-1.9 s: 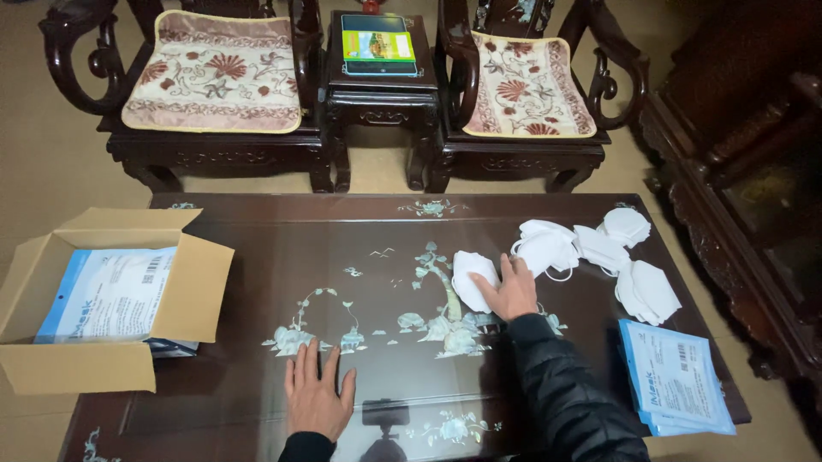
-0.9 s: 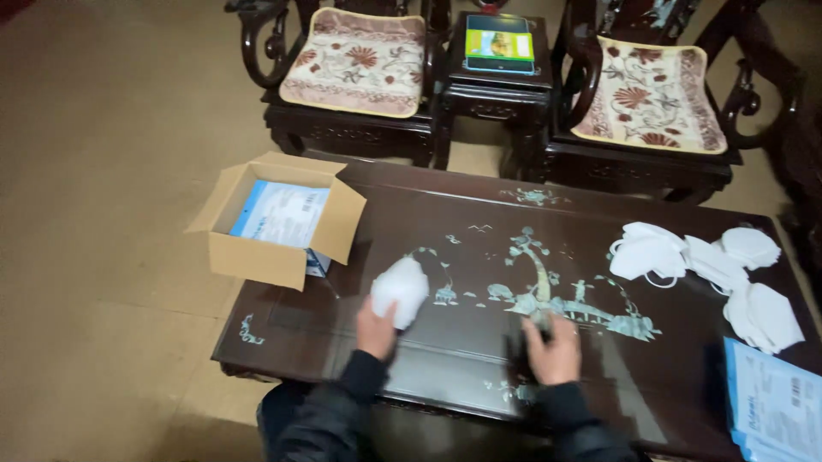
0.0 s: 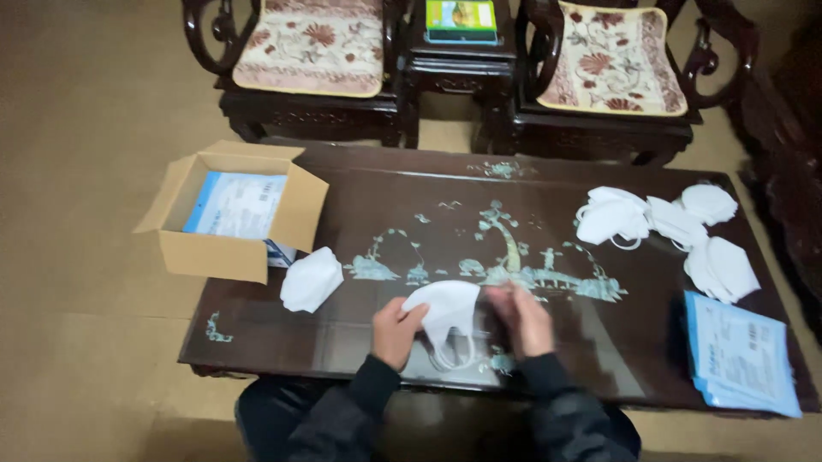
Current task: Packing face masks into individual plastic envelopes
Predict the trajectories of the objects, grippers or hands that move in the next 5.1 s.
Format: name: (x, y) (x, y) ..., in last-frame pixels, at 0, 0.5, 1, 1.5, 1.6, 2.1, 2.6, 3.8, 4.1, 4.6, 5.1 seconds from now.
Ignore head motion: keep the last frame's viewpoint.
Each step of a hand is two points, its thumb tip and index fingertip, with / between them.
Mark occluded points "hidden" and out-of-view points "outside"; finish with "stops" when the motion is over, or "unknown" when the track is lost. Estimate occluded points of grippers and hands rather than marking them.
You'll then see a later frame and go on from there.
white folded face mask: (443, 312) (451, 279) (453, 284) (447, 316) (445, 305) (447, 300) (446, 304) stops
blue and white plastic envelope: (741, 349) (741, 349) (741, 349) (741, 349) (741, 349) (741, 349) (687, 295) (522, 295) stops
left hand: (426, 309)/(418, 307) (448, 295)/(446, 297) (453, 300)/(452, 300) (441, 295)/(440, 285) (411, 273)/(444, 277) (457, 295)/(447, 295) (451, 298)/(446, 296) stops
right hand: (506, 287)/(500, 284) (465, 298)/(463, 304) (466, 301)/(465, 300) (470, 309)/(468, 300) (469, 305)/(472, 297) (648, 319)/(684, 313) (664, 313)/(677, 304) (536, 307)/(546, 293) (487, 308)/(499, 299) (489, 307)/(497, 303) (499, 311)/(503, 310)

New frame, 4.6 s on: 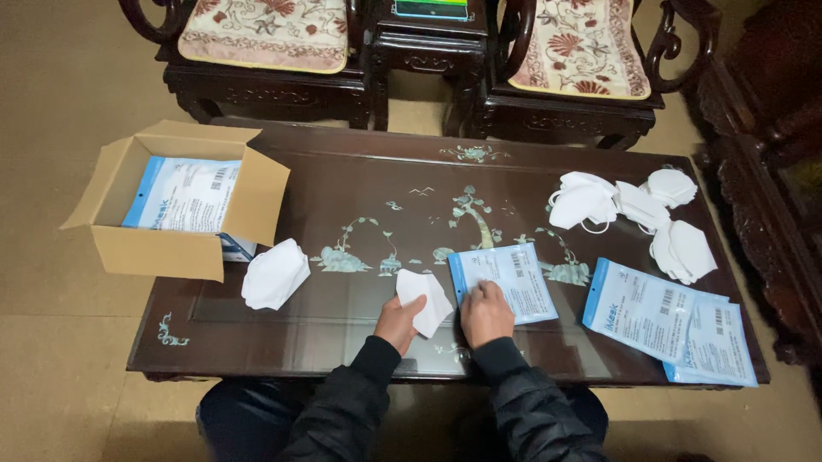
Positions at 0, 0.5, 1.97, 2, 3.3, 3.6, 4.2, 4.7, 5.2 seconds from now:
blue and white plastic envelope: (503, 285) (503, 283) (465, 290) (466, 289) (485, 285) (514, 271) (521, 276) stops
left hand: (428, 294)/(424, 289) (428, 295)/(425, 292) (455, 305)/(432, 299) (453, 307)/(430, 302) (417, 294)/(404, 285) (402, 296)/(398, 291) (283, 285)/(258, 273) (285, 288)/(257, 267) (369, 294)/(370, 290)
right hand: (466, 297)/(474, 293) (476, 301)/(480, 300) (460, 298)/(473, 273) (461, 298)/(473, 273) (437, 308)/(451, 279) (476, 286)/(487, 263) (486, 281)/(504, 260) (490, 279)/(511, 261) (487, 280)/(502, 254)

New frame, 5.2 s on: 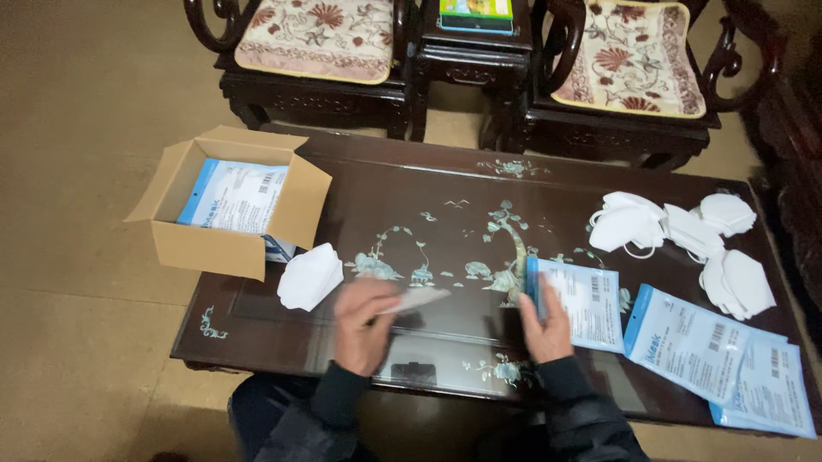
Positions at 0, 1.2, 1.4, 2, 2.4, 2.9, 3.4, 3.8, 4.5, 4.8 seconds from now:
white folded face mask: (414, 300) (457, 288) (463, 319) (449, 304) (451, 305) (458, 319) (449, 318) (472, 310) hidden hidden
blue and white plastic envelope: (575, 304) (575, 304) (575, 304) (575, 304) (574, 303) (509, 307) (492, 317) stops
left hand: (401, 304)/(403, 300) (452, 308)/(450, 301) (450, 324)/(451, 306) (449, 295)/(447, 292) (448, 297)/(446, 292) (459, 310)/(456, 312) (445, 310)/(443, 310) (490, 316)/(475, 317) (486, 315)/(476, 320) (476, 315)/(477, 318)
right hand: (520, 298)/(538, 273) (470, 307)/(470, 306) (488, 291)/(470, 299) (524, 290)/(533, 282) (534, 301)/(550, 300) (492, 316)/(496, 314) (461, 322)/(467, 320) (494, 317)/(504, 293) stops

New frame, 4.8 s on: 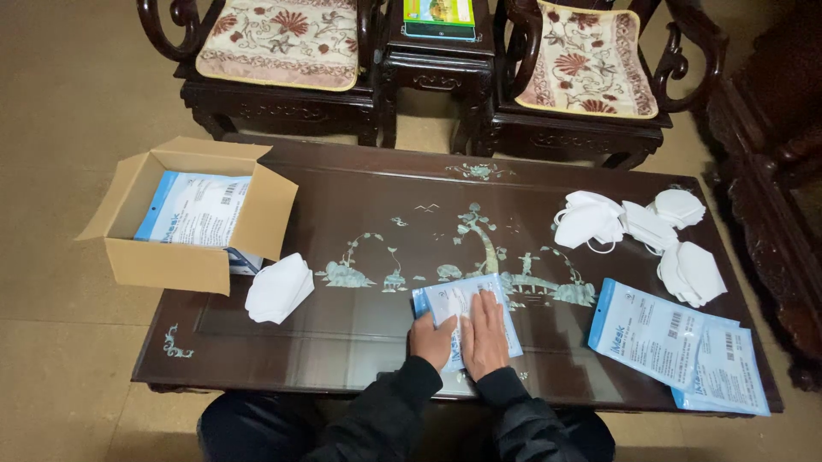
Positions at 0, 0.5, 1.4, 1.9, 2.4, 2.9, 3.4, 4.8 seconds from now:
white folded face mask: hidden hidden hidden (281, 279) (428, 298) (431, 300) (427, 292) (422, 314)
blue and white plastic envelope: (467, 321) (467, 324) (536, 303) stops
left hand: (452, 318)/(452, 321) (399, 307)/(393, 299) (281, 297)/(260, 283) (290, 298)/(286, 298) (412, 309)/(409, 303) (411, 304)/(416, 309) (425, 314)/(422, 310) (423, 307)/(416, 302)
right hand: (466, 323)/(476, 295) (451, 326)/(462, 300) (525, 300)/(535, 283) (522, 296)/(534, 281) (525, 300)/(545, 284) (445, 313)/(443, 313) (437, 314)/(434, 318) (496, 307)/(514, 297)

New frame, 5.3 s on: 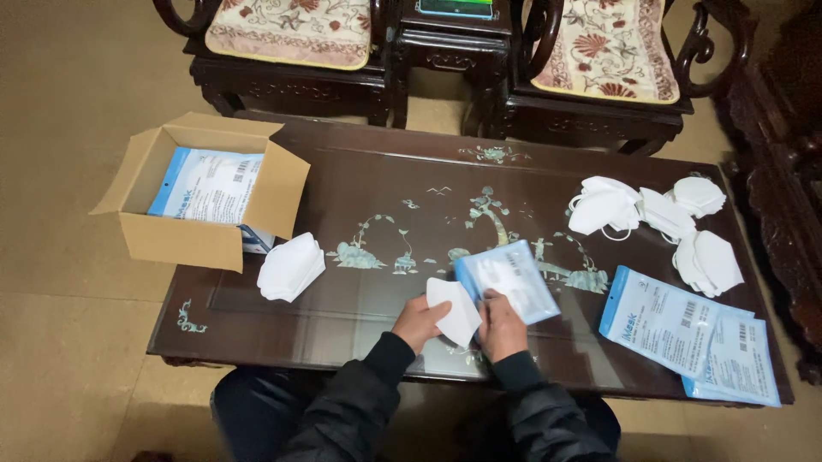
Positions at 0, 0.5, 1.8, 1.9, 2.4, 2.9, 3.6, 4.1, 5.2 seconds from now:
white folded face mask: (453, 309) (432, 302) hidden hidden hidden hidden hidden hidden hidden
blue and white plastic envelope: (507, 286) (472, 298) (468, 296) (468, 296) (468, 297) (468, 299) (549, 282) stops
left hand: (456, 300)/(453, 299) (435, 291)/(431, 293) (456, 296)/(449, 296) (459, 293)/(454, 290) (459, 290)/(447, 303) (414, 287)/(404, 282) (395, 292)/(395, 285) (290, 280)/(261, 265) (426, 284)/(424, 282)
right hand: (480, 302)/(485, 306) (445, 313)/(453, 313) (465, 302)/(479, 275) (465, 302)/(479, 275) (462, 303)/(471, 277) (455, 303)/(468, 276) (538, 283)/(552, 265) (535, 284)/(550, 266) (539, 282)/(565, 266)

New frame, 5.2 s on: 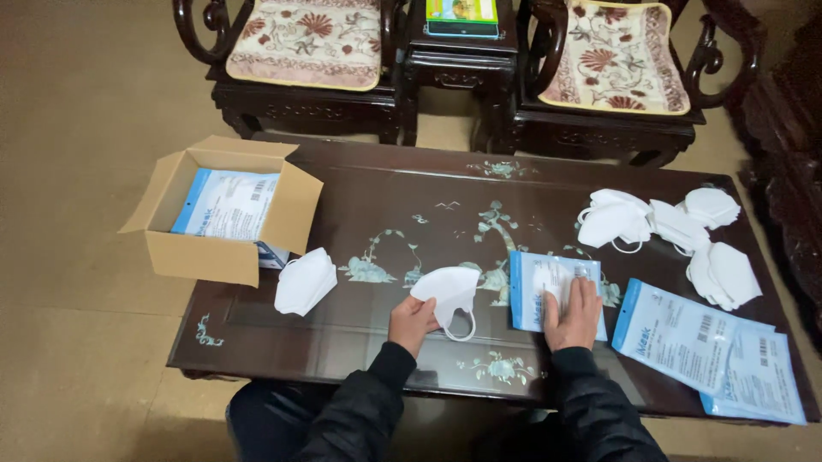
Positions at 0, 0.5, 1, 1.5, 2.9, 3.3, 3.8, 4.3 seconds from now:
white folded face mask: (446, 290) (448, 285) (451, 307) (444, 306) (452, 317) (441, 311) hidden hidden
blue and white plastic envelope: (557, 295) (557, 295) (557, 295) (557, 295) (500, 296) (481, 308) stops
left hand: (435, 298)/(433, 296) (446, 305)/(442, 302) (442, 315)/(440, 306) (439, 298)/(438, 299) (452, 309)/(448, 308) (436, 297)/(431, 300) (478, 304)/(467, 302) (476, 309)/(461, 318)
right hand: (548, 296)/(574, 279) (455, 302)/(455, 306) (468, 300)/(463, 300) (459, 301)/(466, 293) (485, 315)/(489, 315) (479, 306)/(490, 291) stops

